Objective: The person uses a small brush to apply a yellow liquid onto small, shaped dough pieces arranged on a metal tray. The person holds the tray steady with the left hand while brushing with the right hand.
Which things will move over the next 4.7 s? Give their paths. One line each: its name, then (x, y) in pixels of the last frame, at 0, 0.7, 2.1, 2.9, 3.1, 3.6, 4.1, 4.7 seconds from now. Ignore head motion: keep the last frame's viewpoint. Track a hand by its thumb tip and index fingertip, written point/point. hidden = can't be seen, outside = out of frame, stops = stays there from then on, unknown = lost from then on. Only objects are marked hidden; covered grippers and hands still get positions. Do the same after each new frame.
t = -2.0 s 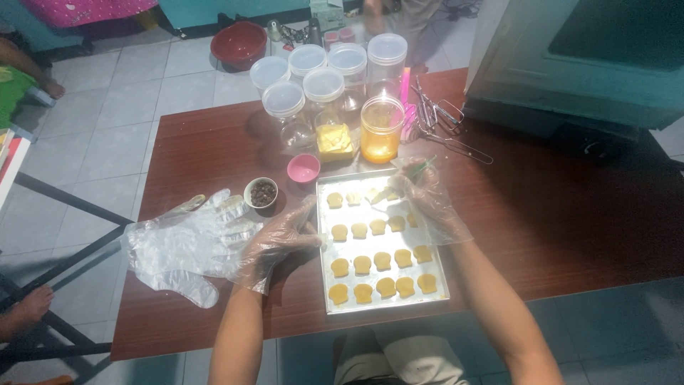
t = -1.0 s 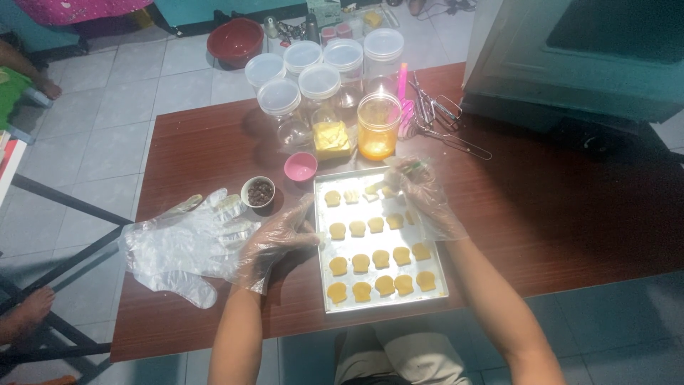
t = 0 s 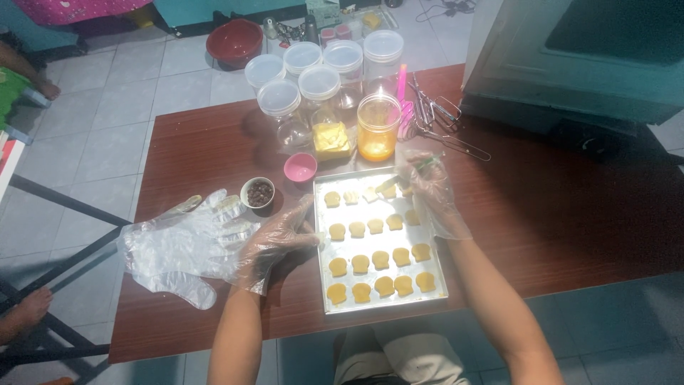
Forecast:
right hand: (403, 167)/(407, 156) (392, 174)/(394, 169) (397, 172)/(402, 168) (392, 181)/(394, 176) (394, 174)/(400, 170) (392, 171)/(396, 168) stops

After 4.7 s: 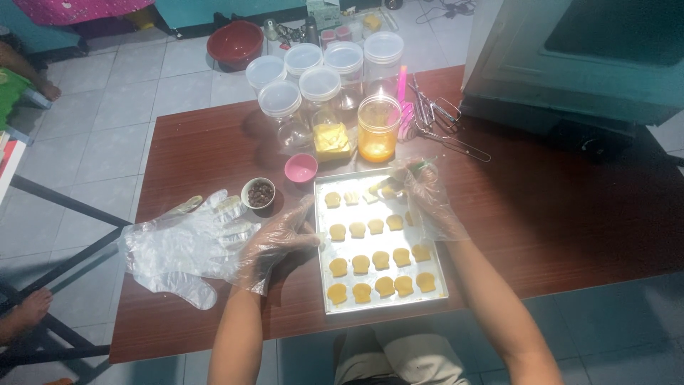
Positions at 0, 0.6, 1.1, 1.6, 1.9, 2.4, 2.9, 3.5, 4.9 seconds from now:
right hand: (393, 167)/(395, 166) (383, 171)/(394, 168) (388, 163)/(393, 171) (401, 163)/(401, 169) (406, 165)/(404, 169) (407, 163)/(404, 169) (406, 161)/(402, 172) (409, 160)/(406, 174) (414, 154)/(412, 172)

